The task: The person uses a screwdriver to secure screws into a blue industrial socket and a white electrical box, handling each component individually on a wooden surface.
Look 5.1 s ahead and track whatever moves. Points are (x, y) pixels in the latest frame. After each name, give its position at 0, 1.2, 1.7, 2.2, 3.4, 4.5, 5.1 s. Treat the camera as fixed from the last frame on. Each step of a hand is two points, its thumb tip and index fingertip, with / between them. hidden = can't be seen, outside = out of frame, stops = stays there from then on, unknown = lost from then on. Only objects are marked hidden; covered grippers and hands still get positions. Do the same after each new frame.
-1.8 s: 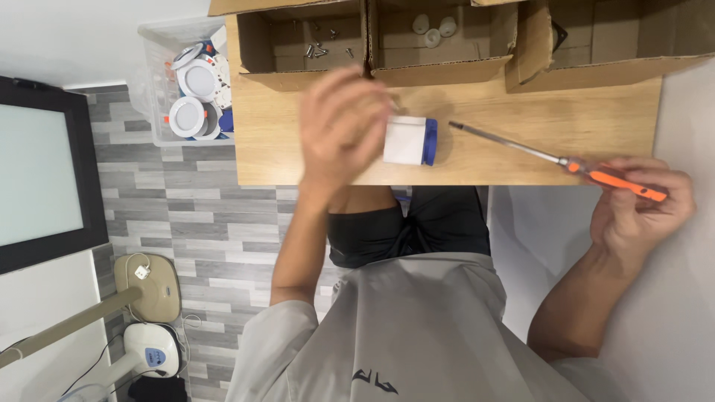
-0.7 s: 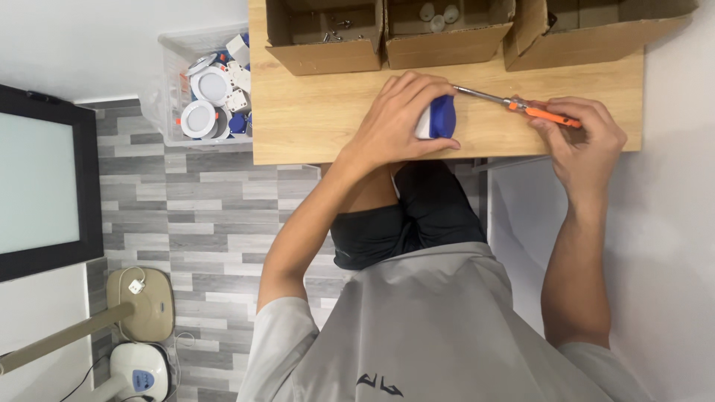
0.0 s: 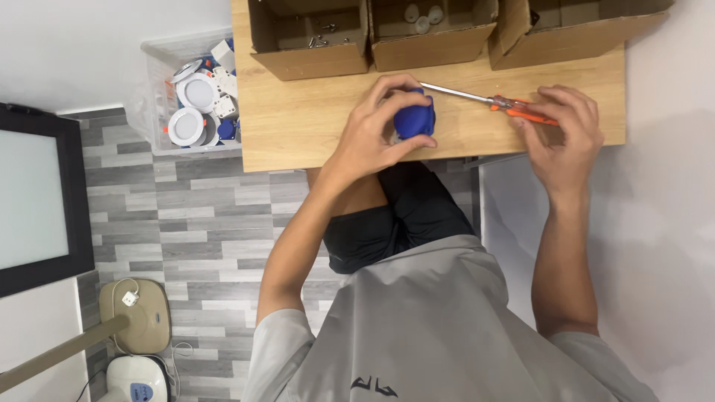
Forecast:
blue industrial socket: (413, 121) outside (217, 57) (99, 48) outside outside outside
white electrical box: (398, 130) (414, 126) stops
orange-handled screwdriver: (492, 102) (492, 101) (492, 101) (492, 101) hidden outside outside
left hand: (437, 146)/(427, 104) (343, 113)/outside (261, 148)/(189, 15) (273, 159)/outside outside outside outside
right hand: (514, 113)/(526, 108) outside (604, 60)/(571, 53) (573, 38)/(581, 28) (612, 25)/(595, 7) outside outside

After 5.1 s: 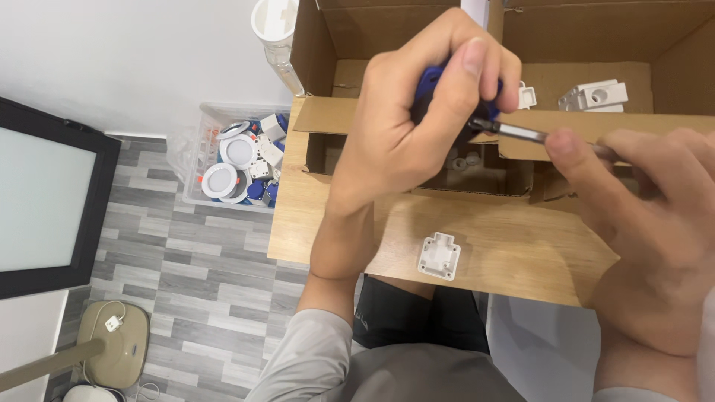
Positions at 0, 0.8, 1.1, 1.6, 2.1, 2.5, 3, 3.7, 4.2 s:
blue industrial socket: (458, 103) (428, 79) (440, 109) (473, 105) (476, 91) (456, 90) (485, 90) (467, 64) (417, 65)
orange-handled screwdriver: (598, 151) (613, 122) (581, 171) (581, 158) (552, 151) (605, 160) (588, 152) (600, 140) (554, 255)
left hand: (479, 48)/(487, 93) (384, 16)/(431, 55) (405, 47)/(449, 88) (473, 46)/(493, 96) (476, 38)/(494, 73) (440, 30)/(466, 68) (479, 26)/(494, 73) (459, 9)/(479, 37) (371, 17)/(401, 33)
right hand: (591, 128)/(555, 136) (639, 115)/(630, 103) (587, 142)/(532, 155) (633, 141)/(531, 143) (543, 131)/(517, 120) (582, 126)/(548, 124) (563, 125)/(520, 130) (585, 98)/(541, 102) outside

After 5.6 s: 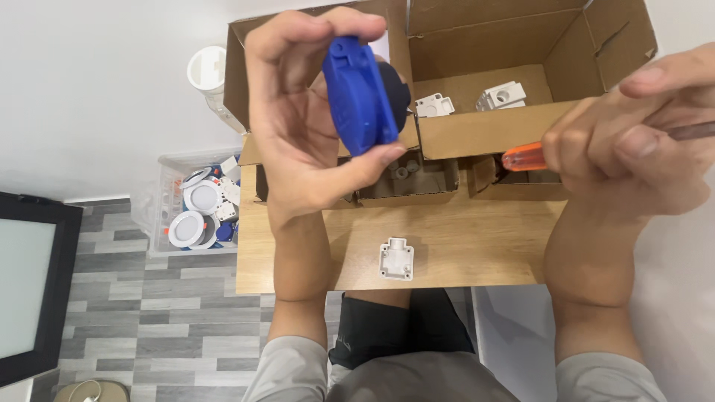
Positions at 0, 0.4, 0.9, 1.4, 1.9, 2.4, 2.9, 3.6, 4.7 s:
blue industrial socket: (364, 97) (344, 92) (370, 83) (420, 88) (428, 100) (431, 115) (440, 118) (455, 133) (436, 130)
orange-handled screwdriver: (637, 140) (638, 141) (597, 140) (497, 130) (495, 137) (510, 140) (556, 96) (562, 90) (514, 153)
left hand: (402, 145)/(321, 34) (391, 130)/(326, 33) (395, 138)/(372, 20) (402, 84)/(444, 27) (406, 77)/(455, 34) (396, 78)/(457, 43) (407, 92)/(484, 70) (414, 108)/(496, 78) (399, 94)/(470, 51)
right hand: (629, 140)/(642, 83) (621, 135)/(624, 89) (539, 122)/(569, 65) (422, 141)/(450, 76) (424, 143)/(452, 95) (437, 158)/(458, 105) (565, 118)/(487, 87) (567, 98)/(530, 138) (442, 181)/(459, 121)

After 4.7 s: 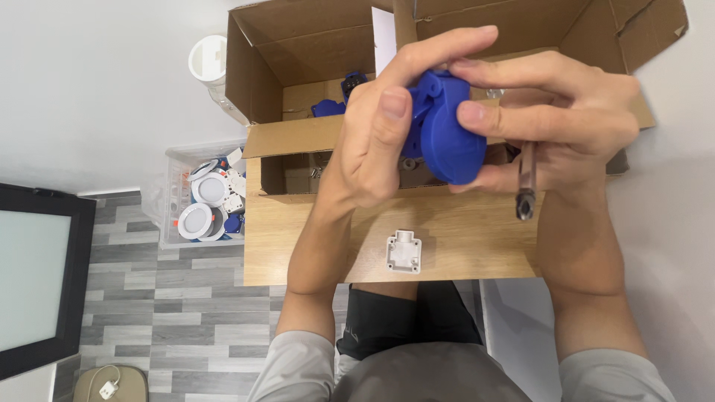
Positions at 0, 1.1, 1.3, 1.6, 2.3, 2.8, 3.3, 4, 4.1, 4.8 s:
blue industrial socket: (444, 126) (437, 129) (437, 129) (436, 129) (442, 111) (430, 112) (469, 87) (475, 84) (470, 83) (442, 107)
orange-handled screwdriver: (528, 148) (524, 149) (523, 148) (523, 149) (553, 97) (515, 122) (563, 97) (566, 95) (563, 96) (532, 118)
left hand: (401, 90)/(481, 38) (397, 109)/(474, 42) (397, 109)/(474, 40) (392, 115)/(474, 40) (392, 87)/(471, 31) (395, 104)/(454, 18) (247, 95)/(227, 129) (210, 306)/(197, 300) (205, 310)/(190, 303) (278, 58)/(365, 46)
right hand: (449, 179)/(468, 115) (440, 179)/(463, 117) (442, 181)/(463, 117) (441, 180)/(461, 117) (514, 152)/(472, 81) (433, 162)/(453, 88) (460, 144)/(512, 59) (462, 143)/(518, 58) (457, 143)/(511, 60) (440, 157)/(472, 86)

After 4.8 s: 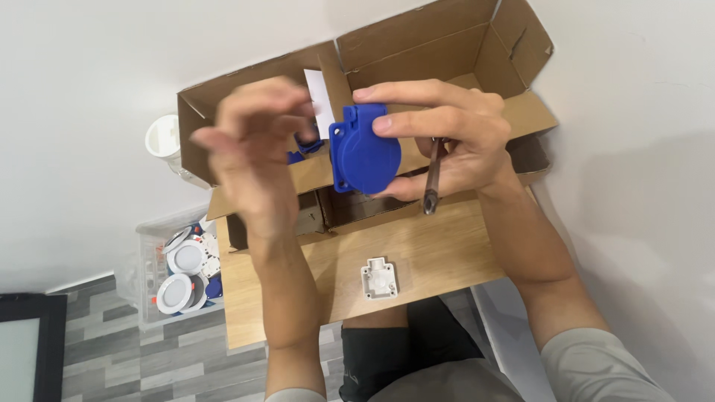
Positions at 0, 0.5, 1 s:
blue industrial socket: (365, 150) (361, 140) (325, 127)
left hand: (211, 140)/(288, 114) (327, 145)/(347, 99) (340, 157)/(301, 85)
right hand: (375, 190)/(383, 130) (369, 171)/(384, 124) (375, 173)/(377, 112)

